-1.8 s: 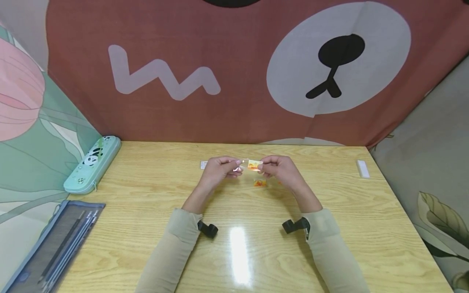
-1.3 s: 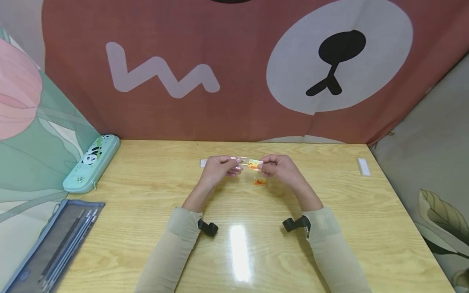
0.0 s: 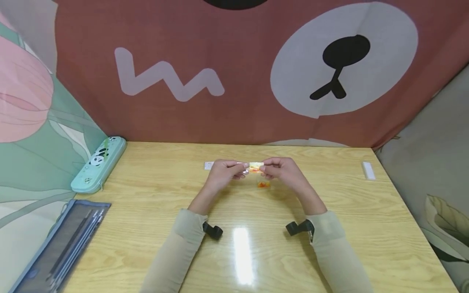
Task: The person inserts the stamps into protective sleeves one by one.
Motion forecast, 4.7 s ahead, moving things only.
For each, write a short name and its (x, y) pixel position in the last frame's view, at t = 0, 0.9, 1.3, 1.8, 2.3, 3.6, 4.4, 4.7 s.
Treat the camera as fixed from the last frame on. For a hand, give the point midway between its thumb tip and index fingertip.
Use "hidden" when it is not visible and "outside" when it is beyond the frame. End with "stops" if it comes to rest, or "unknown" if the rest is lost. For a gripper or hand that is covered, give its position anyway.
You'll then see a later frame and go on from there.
left hand: (250, 166) (249, 156) (252, 163) (253, 165) (254, 167) stops

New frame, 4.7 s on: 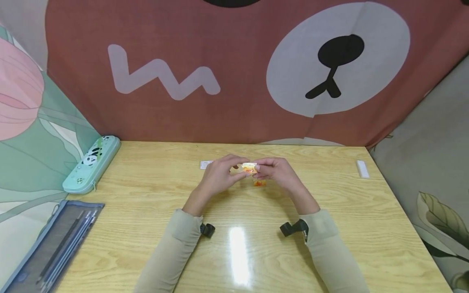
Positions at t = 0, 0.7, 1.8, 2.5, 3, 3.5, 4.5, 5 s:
orange and yellow stamp: (249, 168) (250, 167) (249, 168) (247, 166) (225, 162) (226, 164) hidden hidden
clear plastic stamp sleeve: (248, 168) (248, 167) (249, 168) (247, 166) (225, 162) (226, 164) hidden hidden
left hand: (252, 168) (253, 168) (253, 169) (249, 166) (230, 161) (228, 162) (252, 156) (255, 161)
right hand: (256, 165) (257, 167) (257, 168) (258, 165) (271, 161) (269, 166) (268, 172) (267, 176)

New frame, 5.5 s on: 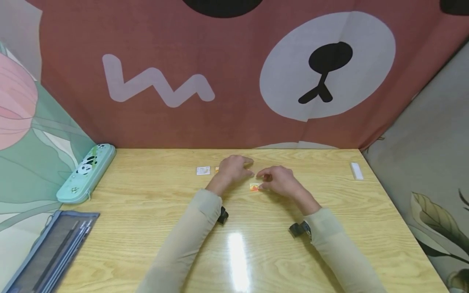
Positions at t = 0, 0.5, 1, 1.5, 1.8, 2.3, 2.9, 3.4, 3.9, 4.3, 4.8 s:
orange and yellow stamp: (256, 187) (256, 187) (255, 189) (255, 189) (263, 175) (268, 159) (269, 159) (267, 162) (261, 160) (258, 164) (257, 170)
clear plastic stamp sleeve: (255, 171) (256, 171) (257, 170) (255, 170) (254, 160) (244, 160) (241, 162) (244, 164) (246, 166) (244, 165) (247, 171)
left hand: (256, 168) (256, 169) (256, 169) (254, 171) (253, 163) (246, 161) (242, 162) (243, 164) (245, 166) (245, 164) (251, 168)
right hand: (259, 182) (258, 186) (258, 189) (259, 188) (264, 177) (271, 158) (272, 157) (271, 160) (267, 159) (263, 165) (262, 167)

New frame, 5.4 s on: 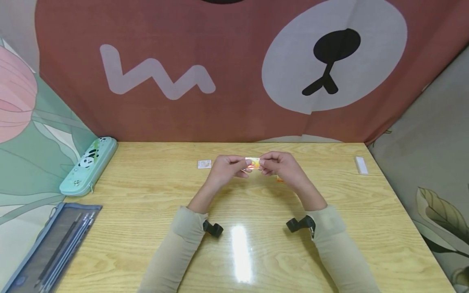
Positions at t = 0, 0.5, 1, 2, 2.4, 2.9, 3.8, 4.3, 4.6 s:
orange and yellow stamp: (254, 163) (255, 163) (251, 159) (243, 160) (244, 162) stops
left hand: (253, 162) (256, 162) (253, 160) (245, 158) stops
right hand: (262, 162) (264, 162) (273, 155) (292, 164) (291, 171) (290, 175) (286, 177) (285, 179) (281, 174)

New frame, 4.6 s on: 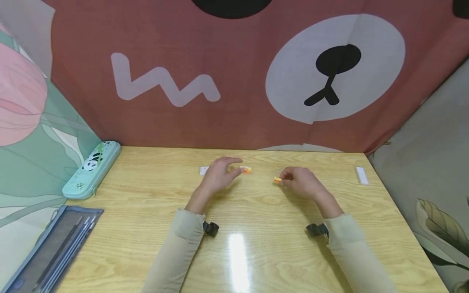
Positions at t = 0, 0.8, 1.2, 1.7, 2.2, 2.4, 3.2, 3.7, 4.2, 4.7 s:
orange and yellow stamp: (278, 180) (262, 166) (272, 158) (288, 155) (296, 156) (297, 155) (296, 156) (293, 157) (290, 156) (283, 162)
clear plastic stamp sleeve: hidden hidden hidden hidden hidden hidden (277, 166) (258, 160) (246, 155) (253, 163)
left hand: (246, 166) (258, 165) (261, 161) (271, 161) (280, 168) (281, 172) (277, 169) (262, 162) (248, 158) (252, 163)
right hand: (282, 181) (265, 164) (275, 156) (290, 153) (299, 156) (300, 156) (299, 157) (296, 158) (291, 159) (287, 160)

